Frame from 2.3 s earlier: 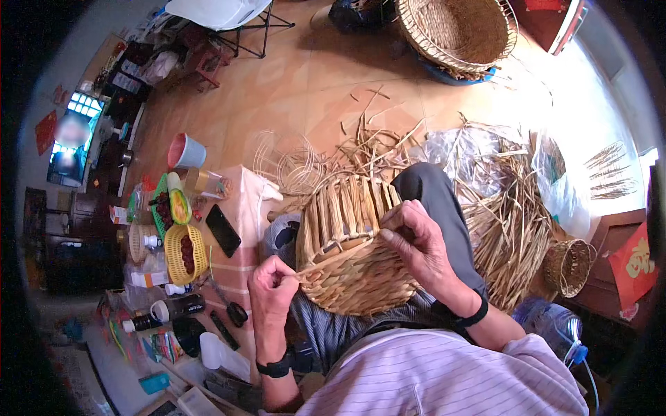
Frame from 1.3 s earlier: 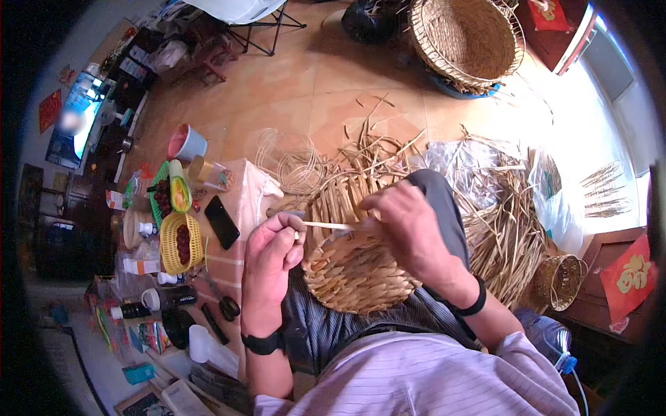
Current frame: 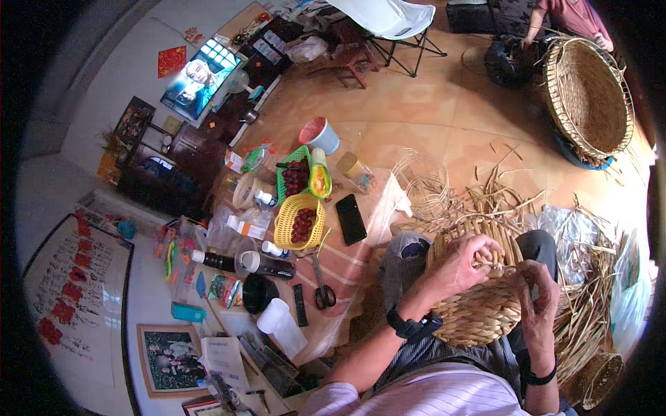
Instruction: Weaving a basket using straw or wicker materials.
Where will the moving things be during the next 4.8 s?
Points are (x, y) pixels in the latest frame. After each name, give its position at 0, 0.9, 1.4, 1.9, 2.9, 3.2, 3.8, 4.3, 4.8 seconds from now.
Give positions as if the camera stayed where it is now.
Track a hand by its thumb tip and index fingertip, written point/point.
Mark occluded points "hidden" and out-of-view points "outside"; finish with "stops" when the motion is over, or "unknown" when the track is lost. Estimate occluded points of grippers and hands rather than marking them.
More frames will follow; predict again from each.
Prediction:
left hand: (487, 270)/(496, 250) (482, 274)/(492, 254) (483, 271)/(494, 252) (492, 272)/(500, 250) (490, 266)/(496, 247) (491, 267)/(497, 247) (487, 264)/(494, 233) (486, 268)/(497, 235) (485, 267)/(492, 250)
right hand: (520, 280)/(522, 269) (504, 292)/(511, 281) (502, 292)/(512, 279) (504, 280)/(512, 273) (505, 274)/(509, 270) (505, 287)/(505, 275) (514, 272)/(516, 263) (507, 270)/(512, 262) (504, 270)/(513, 265)

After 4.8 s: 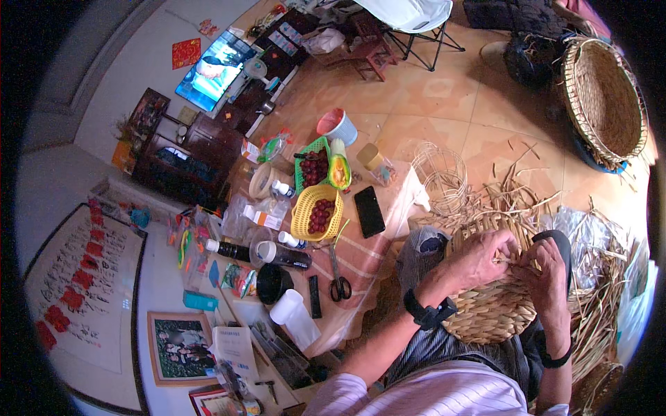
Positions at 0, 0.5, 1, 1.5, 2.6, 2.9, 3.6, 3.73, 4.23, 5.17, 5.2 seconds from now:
straw weaving strand: (512, 261) (506, 262) (504, 260) (504, 262) (505, 263) (515, 265) (485, 259) (484, 257) (477, 262) (495, 277) (496, 275)
left hand: (502, 265)/(510, 248) (502, 271)/(517, 253) (501, 273)/(520, 252) (499, 273)/(518, 257) (504, 271)/(504, 257) (501, 267)/(499, 263) (448, 246)/(442, 245) (448, 241)/(442, 242) (438, 260)/(430, 261) (472, 267)/(474, 248) (472, 267)/(475, 247)
right hand: (520, 269)/(530, 264) (519, 273)/(521, 262) (517, 275)/(516, 259) (516, 278)/(514, 259) (519, 268)/(521, 260) (542, 271)/(533, 268) (514, 280)/(526, 269) (513, 279)/(526, 270) (515, 274)/(529, 267) (504, 297)/(509, 289) (505, 295)/(509, 286)

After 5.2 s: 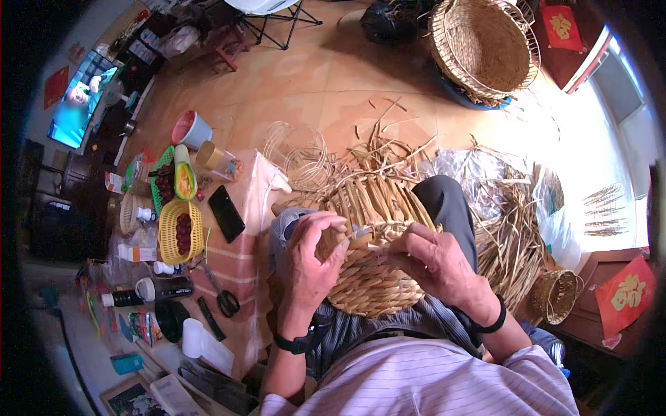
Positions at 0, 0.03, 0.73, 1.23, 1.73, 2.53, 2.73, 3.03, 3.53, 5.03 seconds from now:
straw weaving strand: (373, 248) (374, 245) (358, 236) (362, 236) (363, 233) (360, 232) (354, 231) (353, 231) (353, 233) hidden
left hand: (343, 244)/(338, 223) (344, 243)/(339, 222) (359, 241)/(358, 209) (357, 240)/(355, 216) (356, 242)/(359, 218) (352, 253)/(362, 229) (349, 251)/(364, 229) (352, 250)/(366, 227) (351, 252)/(362, 225) (350, 244)/(340, 255)
right hand: (392, 266)/(394, 256) (392, 263)/(394, 252) (382, 248)/(379, 240) (379, 241)/(378, 239) (379, 241)/(379, 236) (379, 252)/(367, 238) (372, 258)/(347, 238) (373, 261)/(348, 237) (373, 259)/(355, 241) (426, 221)/(425, 218)

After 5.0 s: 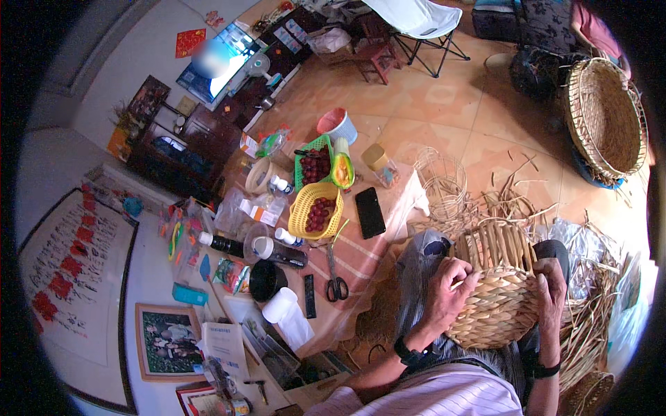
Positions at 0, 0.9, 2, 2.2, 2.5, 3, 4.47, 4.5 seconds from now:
left hand: (476, 275)/(464, 281) (453, 272)/(449, 273) (484, 285)/(485, 251) (484, 286)/(482, 254) (480, 291)/(475, 264) (485, 269)/(478, 267) (463, 272)/(460, 264) (463, 272)/(459, 264)
right hand: (538, 275)/(537, 273) (536, 268)/(537, 269) (516, 283)/(529, 259) (501, 285)/(505, 253) (497, 289)/(497, 264) (500, 273)/(501, 265) (524, 271)/(532, 258) (525, 270)/(533, 259)

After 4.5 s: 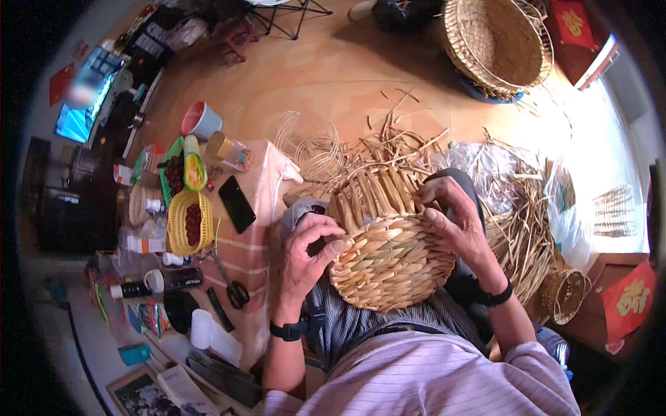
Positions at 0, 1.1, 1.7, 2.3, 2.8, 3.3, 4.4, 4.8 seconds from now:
left hand: (343, 241)/(338, 232) (354, 227)/(352, 217) (358, 230)/(351, 225) (354, 238)/(346, 227) (357, 235)/(349, 219) (357, 238)/(350, 223) (357, 238)/(356, 219) (358, 238)/(356, 219)
right hand: (420, 217)/(426, 200) (385, 248)/(373, 226) (394, 253)/(382, 231) (383, 267)/(375, 245) (385, 260)/(377, 243) (385, 260)/(379, 240) (380, 261)/(371, 240) (379, 260)/(372, 239)

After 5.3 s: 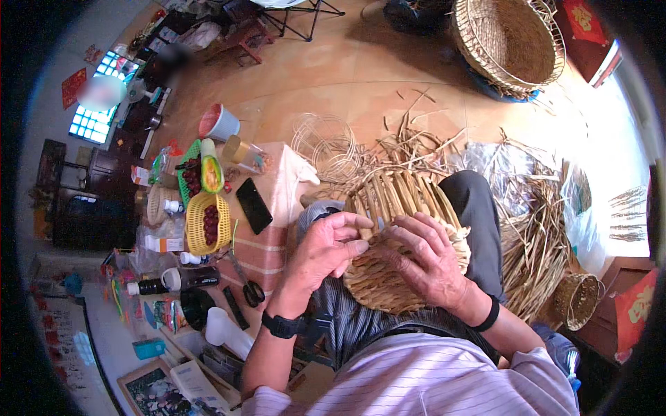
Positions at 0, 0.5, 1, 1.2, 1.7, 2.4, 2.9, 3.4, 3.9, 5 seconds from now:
partly woven straw basket: (403, 241) (404, 242) (393, 247) (390, 246) (391, 245) (388, 248) (392, 244) (393, 245) (400, 243) (407, 243)
left hand: (368, 246)/(369, 224) (363, 245)/(366, 222) (369, 245)/(370, 225) (370, 246)/(371, 225) (368, 245)/(371, 214) (377, 238)/(366, 220) (376, 252)/(378, 228) (367, 249)/(379, 226) (368, 242)/(368, 221) (392, 250)/(371, 226)
right hand: (403, 270)/(386, 253) (398, 264)/(387, 244) (397, 261)/(392, 245) (394, 257)/(387, 241) (391, 245)/(389, 231) (390, 248)/(384, 233) (394, 255)/(378, 237) (402, 243)/(394, 232) (405, 251)/(400, 236) (446, 225)/(454, 212)

